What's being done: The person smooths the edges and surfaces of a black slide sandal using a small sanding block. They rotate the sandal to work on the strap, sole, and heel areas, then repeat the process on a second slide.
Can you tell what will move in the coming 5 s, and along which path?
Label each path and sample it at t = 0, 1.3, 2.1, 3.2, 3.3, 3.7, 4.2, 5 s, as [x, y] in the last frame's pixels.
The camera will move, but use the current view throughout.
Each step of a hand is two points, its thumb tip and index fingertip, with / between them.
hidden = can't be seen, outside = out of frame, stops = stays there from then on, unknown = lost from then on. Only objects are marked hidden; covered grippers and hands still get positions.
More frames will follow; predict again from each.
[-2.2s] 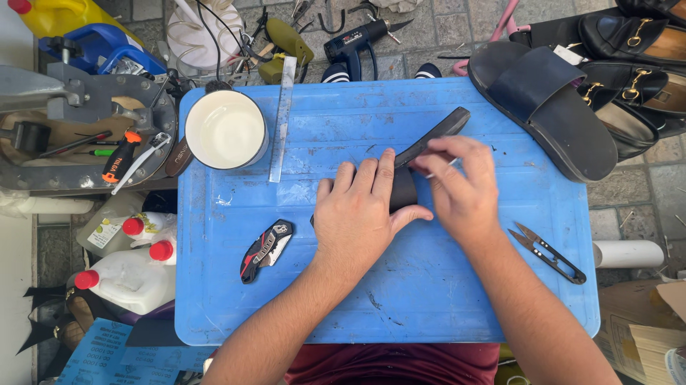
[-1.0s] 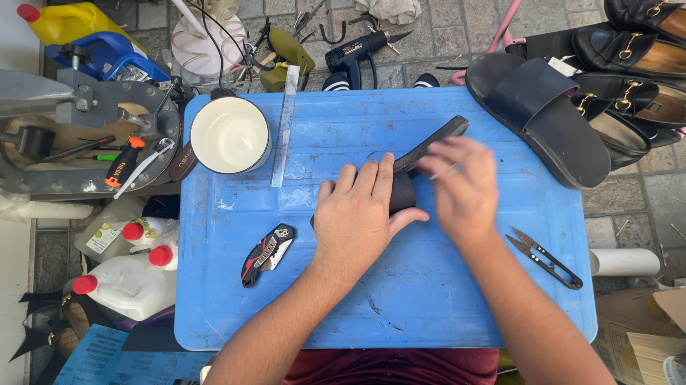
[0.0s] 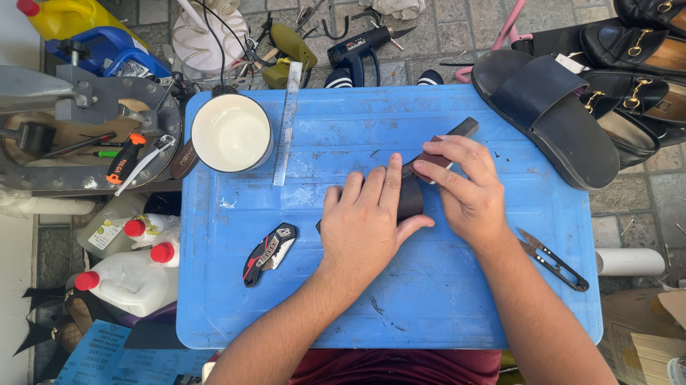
black slide sandal: [400, 180] [404, 183] [402, 182] [399, 160] [398, 159] [380, 149] [369, 145] [370, 145]
small reddish-brown sanding block: [432, 161] [446, 156] [442, 166] [506, 155] [506, 155] [475, 185] [460, 195] [453, 202]
left hand: [431, 226]/[396, 157] [428, 231]/[400, 157] [427, 228]/[396, 159] [439, 164]/[429, 131] [461, 209]/[454, 138] [429, 225]/[442, 171] [418, 218]/[434, 170] [421, 220]/[433, 171]
right hand: [427, 174]/[420, 162] [436, 174]/[425, 166] [445, 174]/[431, 165] [505, 152]/[502, 148] [505, 152]/[502, 148] [476, 182]/[479, 165] [458, 193]/[464, 174] [452, 199]/[457, 184]

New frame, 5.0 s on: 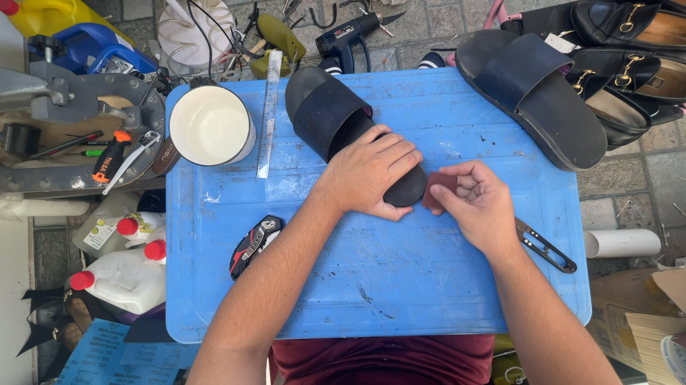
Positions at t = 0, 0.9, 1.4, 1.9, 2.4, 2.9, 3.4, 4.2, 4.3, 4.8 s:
black slide sandal: [353, 135] [352, 135] [352, 136] [350, 136] [350, 137] [354, 120] [349, 105] stops
small reddish-brown sanding block: [439, 189] [442, 186] [441, 182] [444, 173] [462, 168] [442, 186] [408, 194] [402, 183] [400, 186] [402, 193]
left hand: [407, 208]/[417, 158] [410, 208]/[418, 159] [412, 207]/[416, 157] [415, 208]/[419, 154] [397, 219]/[423, 154] [417, 197]/[410, 182] [384, 151]/[381, 157] stops
right hand: [438, 187]/[443, 171] [435, 184]/[441, 167] [435, 179]/[442, 165] [439, 171]/[447, 157] [457, 169]/[471, 146] [440, 188]/[442, 174] [404, 197]/[405, 188] [394, 188]/[399, 182] [392, 191]/[398, 186] [394, 194]/[397, 189]

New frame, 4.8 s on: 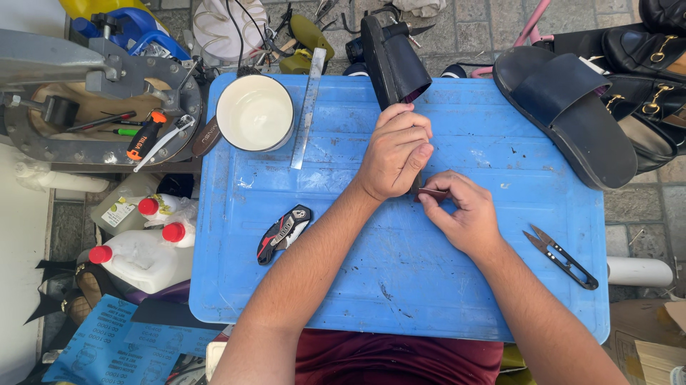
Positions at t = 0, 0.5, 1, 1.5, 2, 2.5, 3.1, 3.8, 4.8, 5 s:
black slide sandal: [397, 101] [397, 94] [403, 112] [411, 136] [412, 134] [414, 133] [413, 131] [410, 133] [415, 129] [415, 128]
small reddish-brown sanding block: [433, 194] [437, 182] [442, 194] [447, 219] [448, 203] [447, 198] [449, 206] [446, 214] [452, 224] [455, 213]
left hand: [431, 145]/[420, 157] [419, 128]/[420, 134] [426, 148]/[420, 132] [424, 149]/[413, 102] [422, 145]/[433, 113] [420, 142]/[433, 110] [420, 142]/[433, 109] [419, 142]/[430, 112] [421, 139]/[433, 107] [425, 140]/[433, 110]
right hand: [424, 194]/[428, 189] [427, 184]/[427, 177] [434, 190]/[432, 187] [439, 216]/[438, 211] [439, 203]/[440, 198] [437, 198]/[438, 192] [438, 207]/[439, 200] [437, 214]/[439, 208] [450, 223]/[454, 208] [447, 212]/[454, 194]

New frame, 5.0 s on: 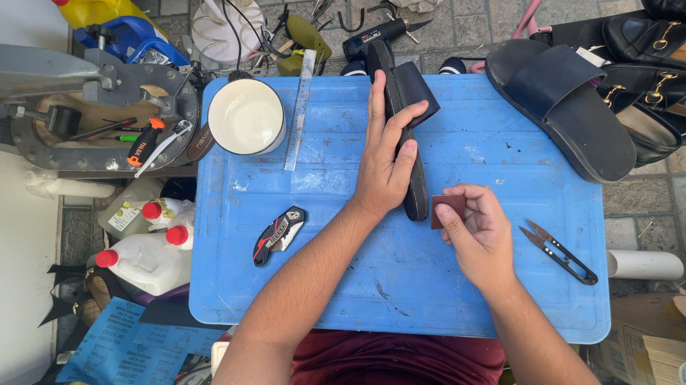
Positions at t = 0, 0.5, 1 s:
right hand: [440, 210]/[447, 192] [429, 213]/[427, 200] [441, 203]/[439, 193]

